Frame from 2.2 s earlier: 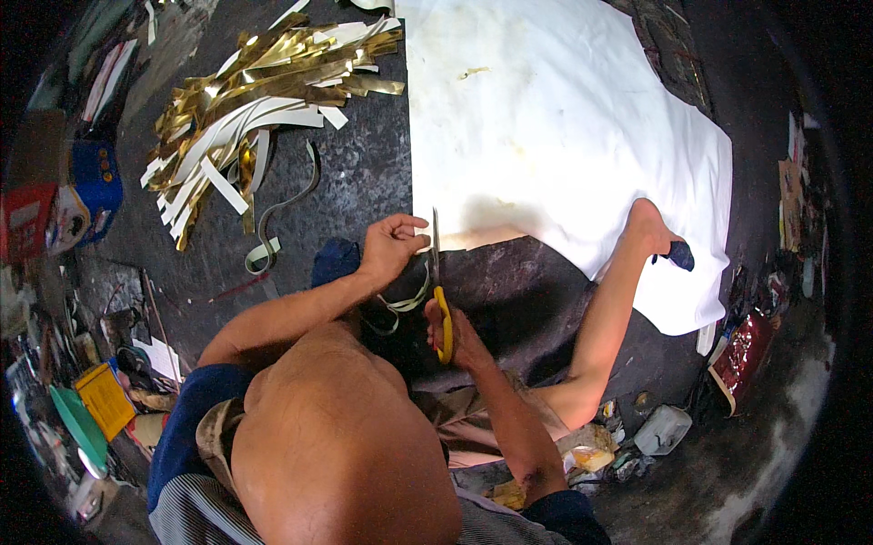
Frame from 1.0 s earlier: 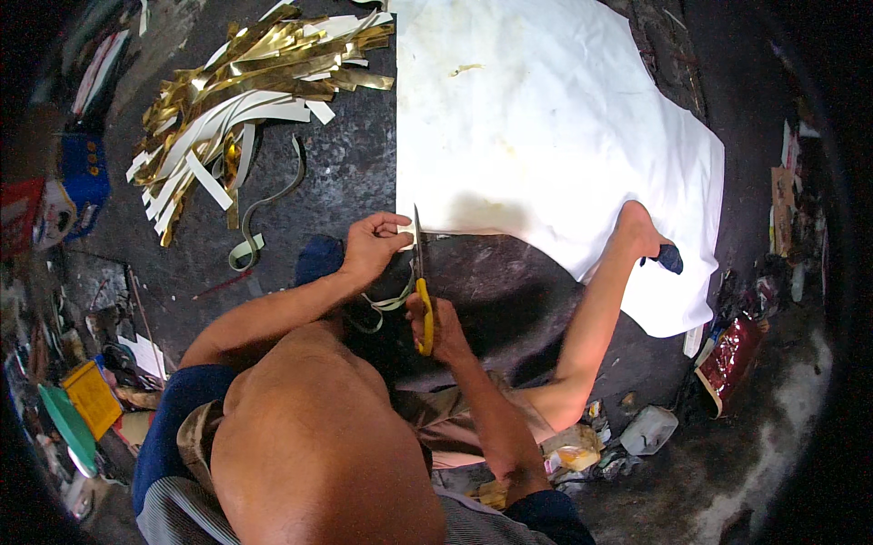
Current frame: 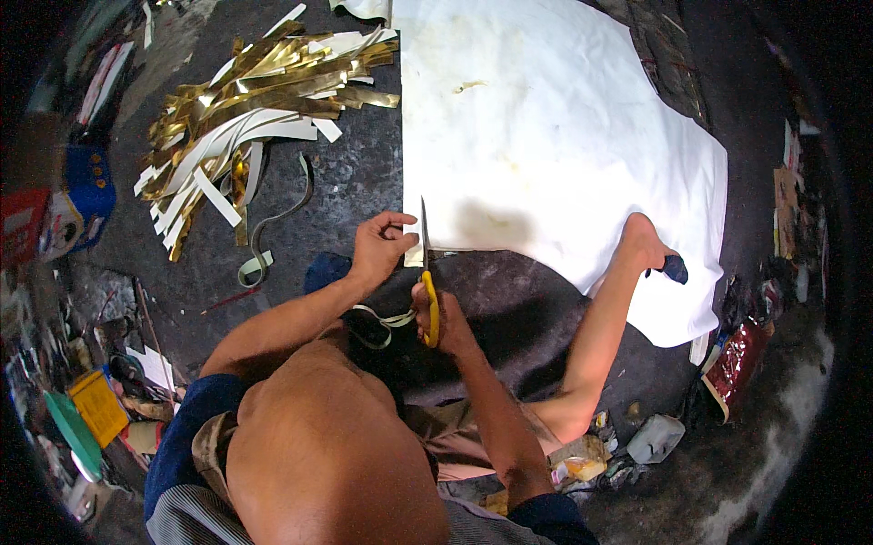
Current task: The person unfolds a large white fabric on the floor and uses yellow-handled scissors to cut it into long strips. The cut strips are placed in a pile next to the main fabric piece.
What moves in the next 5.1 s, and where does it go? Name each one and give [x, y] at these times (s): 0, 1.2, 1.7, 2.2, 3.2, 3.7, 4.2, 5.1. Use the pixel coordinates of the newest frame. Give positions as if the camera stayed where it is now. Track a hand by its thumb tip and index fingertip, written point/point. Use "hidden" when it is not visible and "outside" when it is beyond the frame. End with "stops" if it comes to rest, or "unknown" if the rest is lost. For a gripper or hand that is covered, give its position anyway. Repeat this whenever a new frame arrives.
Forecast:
yellow-handled scissors: [427, 274] [427, 240] [429, 239] [428, 218] [428, 201] [425, 175] [428, 166] [425, 140]
large white fabric sheet with green underside: [546, 150] [546, 147] [549, 144] [549, 143] [546, 142] [544, 134] stops
white and pale green fabric strip: [413, 248] [412, 229] [412, 211] [413, 199] [409, 200] [409, 179] [409, 175] [407, 156]
left hand: [414, 239]/[413, 225] [418, 218]/[419, 200] [419, 198]/[418, 177] [417, 193]/[418, 174] [415, 177]/[418, 158] [413, 154]/[415, 138] [417, 146]/[419, 131] [416, 111]/[416, 97]
right hand: [416, 288]/[412, 306] [413, 250]/[410, 262] [415, 248]/[414, 270] [418, 222]/[412, 244] [419, 200]/[416, 236] [414, 177]/[411, 201] [415, 169]/[417, 207] [413, 137]/[417, 180]

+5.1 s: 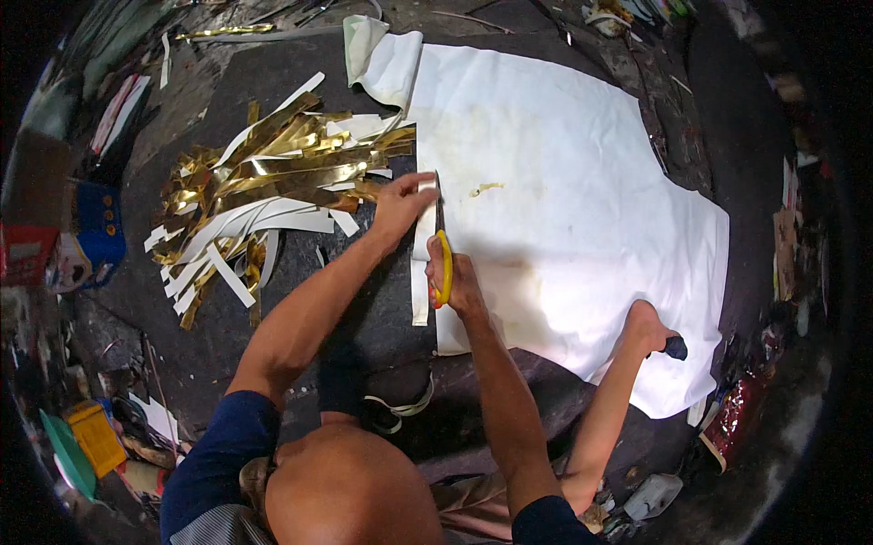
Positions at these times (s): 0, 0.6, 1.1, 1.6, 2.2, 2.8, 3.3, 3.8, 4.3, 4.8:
yellow-handled scissors: [442, 238] [441, 209] [440, 207] [439, 182] [439, 170] [480, 159] [477, 134] [483, 134] [528, 181] [536, 371]
large white fabric sheet with green underside: [559, 225] [557, 217] [558, 217] [558, 216] [557, 214] [554, 210] [550, 207] [547, 206] [558, 215] [581, 244]
white and pale green fabric strip: [421, 249] [418, 236] [417, 234] [415, 228] [415, 224] [416, 219] [415, 213] [415, 212] [341, 328] [323, 336]
left hand: [433, 204]/[432, 187] [431, 183]/[430, 168] [429, 162]/[429, 151] [428, 160]/[428, 147] [426, 156]/[428, 147] [415, 150]/[420, 130] [412, 152]/[419, 118] [408, 154]/[418, 122] [328, 351]/[342, 347] [455, 338]/[454, 328]
right hand: [430, 237]/[432, 278] [429, 204]/[424, 229] [428, 204]/[428, 245] [429, 173]/[428, 218] [429, 161]/[431, 209] [502, 131]/[483, 198] [498, 108]/[484, 161] [505, 103]/[494, 159] [537, 176]/[532, 218] [531, 388]/[514, 390]

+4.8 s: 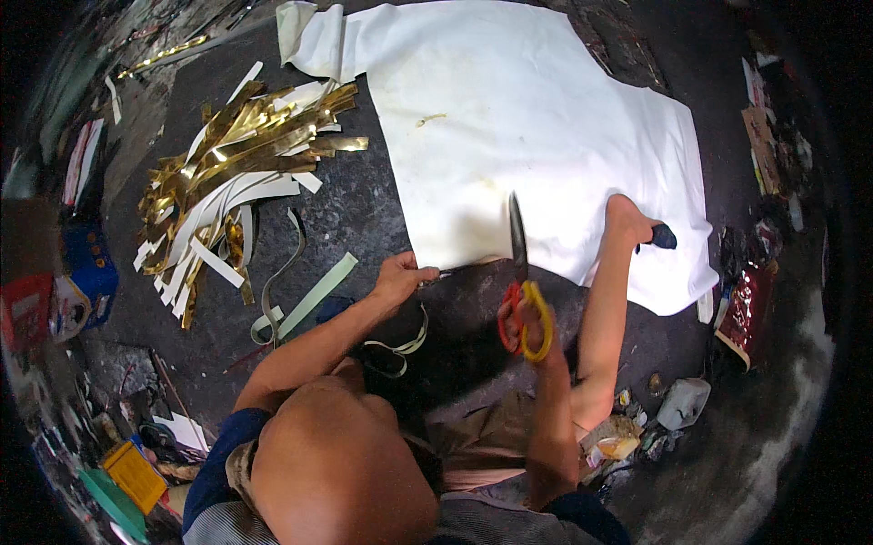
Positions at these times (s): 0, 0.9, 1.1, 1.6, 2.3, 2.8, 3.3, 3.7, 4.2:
yellow-handled scissors: [522, 282] [467, 370] [457, 353] [455, 346] [457, 345] [451, 329] stops
large white fabric sheet with green underside: [535, 150] [543, 177] [541, 179] [537, 180] [536, 179] [534, 177] stops
white and pale green fabric strip: hidden hidden hidden hidden hidden [432, 301] [431, 300] [430, 297] [416, 262]
left hand: [439, 270]/[437, 263] [437, 299]/[433, 306] [437, 303]/[431, 311] [440, 305]/[434, 312] [440, 290]/[433, 298] [438, 294]/[435, 301] [438, 291]/[435, 298] [435, 287]/[433, 294] [413, 251]/[422, 275]
right hand: [521, 299]/[507, 306] [472, 377]/[454, 396] [453, 370]/[444, 377] [456, 364]/[446, 369] [452, 362]/[446, 371] [445, 346]/[440, 359] [446, 343]/[440, 358] [446, 336]/[450, 362] [443, 340]/[449, 360]

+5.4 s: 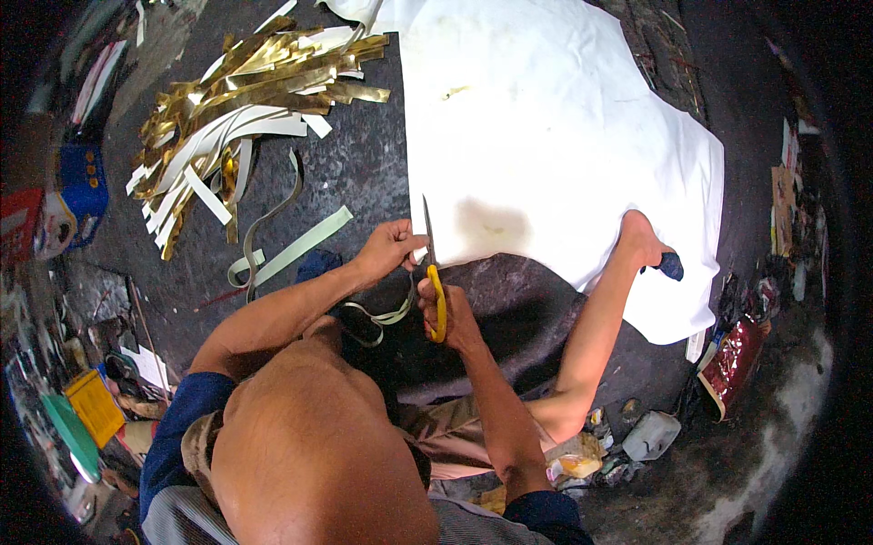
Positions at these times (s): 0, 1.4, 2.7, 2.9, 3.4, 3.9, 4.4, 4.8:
yellow-handled scissors: [432, 270] [430, 242] [426, 196] [428, 194] [426, 172] [425, 175] [422, 154] [421, 150]
large white fabric sheet with green underside: [548, 155] [546, 148] [542, 141] [545, 141] [543, 136] [548, 136] [542, 133] [541, 129]
white and pale green fabric strip: [419, 248] [415, 209] [412, 195] [412, 193] [409, 185] [410, 170] [406, 171] [404, 163]
left hand: [426, 235]/[424, 243] [417, 175]/[414, 187] [417, 163]/[421, 170] [419, 153]/[420, 164] [417, 140]/[423, 148] [417, 120]/[415, 136] [411, 121]/[417, 131] [412, 101]/[411, 118]
right hand: [421, 281]/[427, 311] [417, 253]/[420, 279] [414, 202]/[413, 225] [416, 196]/[420, 230] [415, 176]/[414, 202] [411, 178]/[415, 209] [410, 153]/[410, 183] [411, 152]/[414, 188]

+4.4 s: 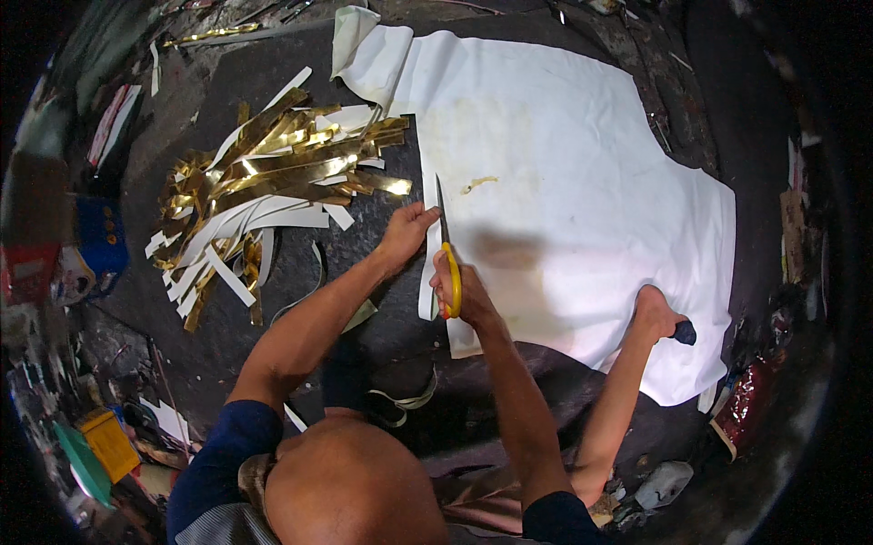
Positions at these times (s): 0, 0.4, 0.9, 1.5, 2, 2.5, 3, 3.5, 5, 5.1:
yellow-handled scissors: [447, 249] [447, 247] [444, 225] [449, 224] [446, 201] [446, 195] [442, 195] [443, 182] [468, 140] [467, 138]
white and pale green fabric strip: [431, 262] [430, 254] [424, 251] [432, 245] [433, 250] [431, 245] [427, 238] [430, 237] [433, 215] [433, 216]
left hand: [436, 210]/[442, 219] [436, 190]/[435, 207] [435, 189]/[435, 203] [415, 152]/[430, 176] [434, 168]/[432, 180] [433, 166]/[435, 174] [430, 162]/[431, 173] [429, 148]/[427, 161] [406, 150]/[410, 125] [405, 151]/[410, 124]
right hand: [436, 252]/[436, 277] [437, 252]/[440, 283] [435, 221]/[434, 259] [436, 225]/[435, 257] [431, 201]/[428, 217] [433, 196]/[428, 213] [429, 191]/[427, 218] [434, 177]/[428, 209] [501, 103]/[478, 174] [502, 105]/[480, 175]

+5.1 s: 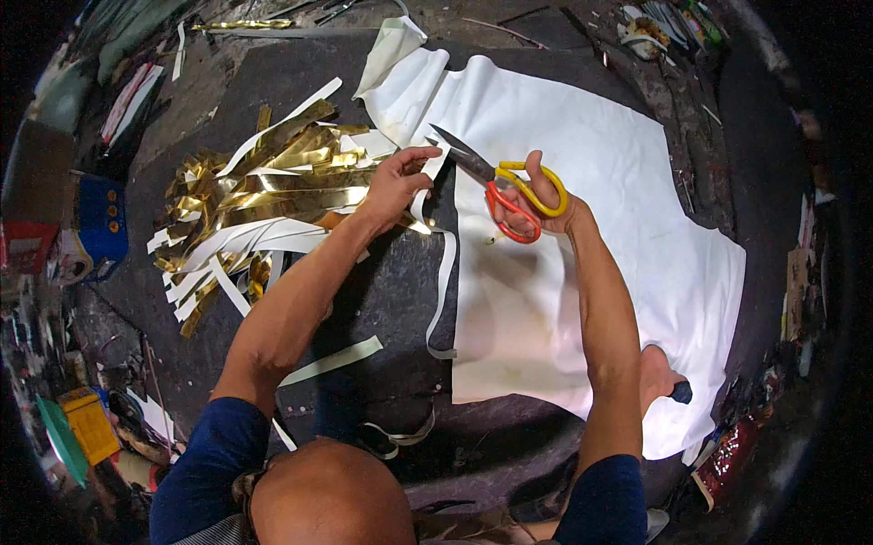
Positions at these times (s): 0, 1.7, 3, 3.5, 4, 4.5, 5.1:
yellow-handled scissors: [496, 178] hidden [512, 507] stops
large white fabric sheet with green underside: [573, 259] [636, 327] [576, 292] [535, 295] [579, 317] [605, 305] [615, 321]
white and pale green fabric strip: [449, 252] hidden [279, 371] [279, 371] [279, 371] [279, 371] hidden
left hand: [430, 184]/[439, 155] [389, 407]/[394, 403] [423, 415]/[431, 400] [422, 420]/[435, 400] [455, 441]/[467, 404] [437, 129]/[440, 148] [598, 220]/[595, 179]
right hand: [539, 151]/[505, 220] [603, 469]/[592, 471] [587, 435]/[575, 430] [522, 430]/[529, 417] [550, 446]/[604, 423] [556, 442]/[570, 435] [585, 431]/[624, 435]

